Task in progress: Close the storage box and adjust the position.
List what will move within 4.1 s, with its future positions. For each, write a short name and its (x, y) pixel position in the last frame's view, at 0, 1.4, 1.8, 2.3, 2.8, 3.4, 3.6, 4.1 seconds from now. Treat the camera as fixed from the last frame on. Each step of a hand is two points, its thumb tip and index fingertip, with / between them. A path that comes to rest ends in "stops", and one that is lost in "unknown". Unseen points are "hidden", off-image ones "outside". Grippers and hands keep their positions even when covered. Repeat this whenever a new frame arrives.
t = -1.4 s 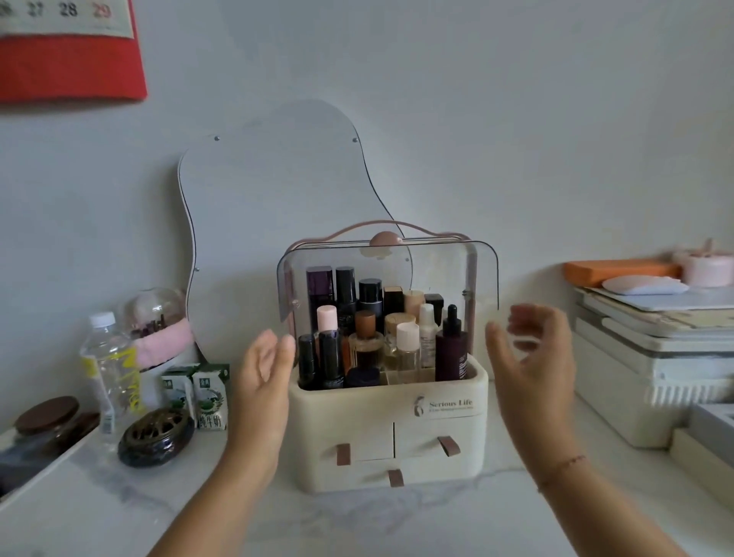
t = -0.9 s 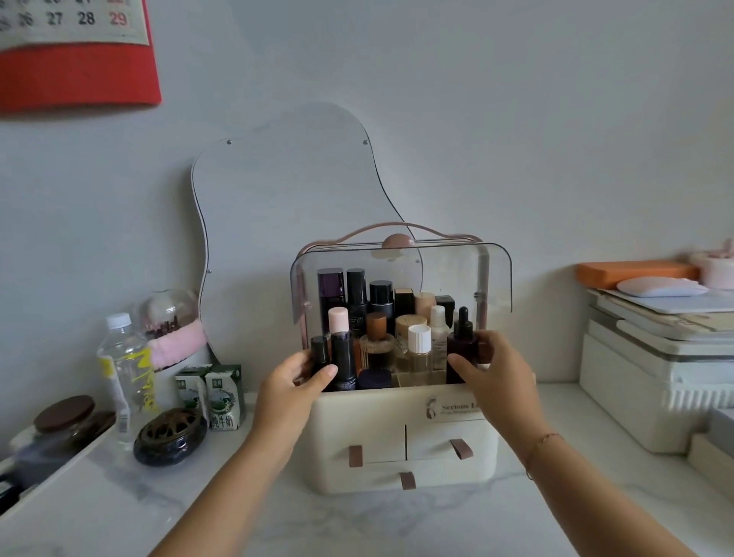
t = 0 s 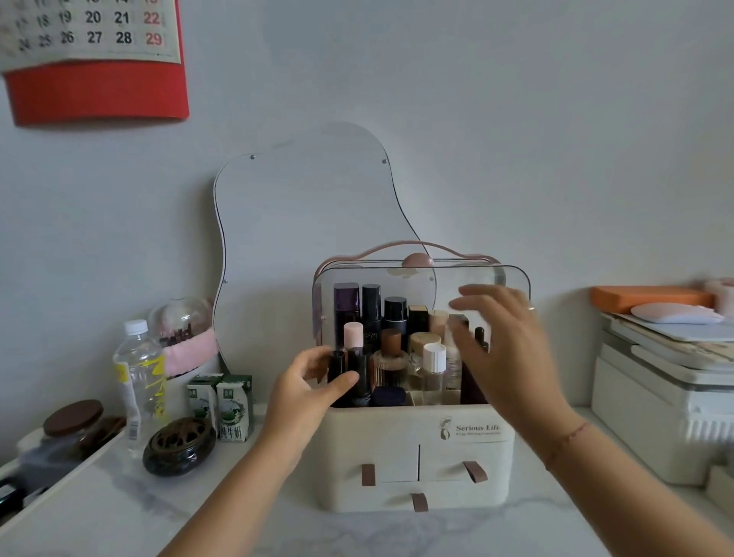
cream cosmetics storage box with clear lid: (415, 393) (412, 389) (443, 394) (543, 382) (550, 368) (546, 360) stops
left hand: (354, 371)/(336, 348) (340, 438)/(336, 421) (373, 443)/(364, 425) (477, 442)/(455, 409) (489, 422)/(471, 400) (488, 414)/(471, 399) (493, 414)/(473, 399) (508, 435)/(475, 400)
right hand: (452, 315)/(451, 303) (468, 455)/(471, 429) (504, 456)/(497, 448) (617, 453)/(608, 438) (622, 431)/(638, 446) (622, 425)/(624, 437) stops

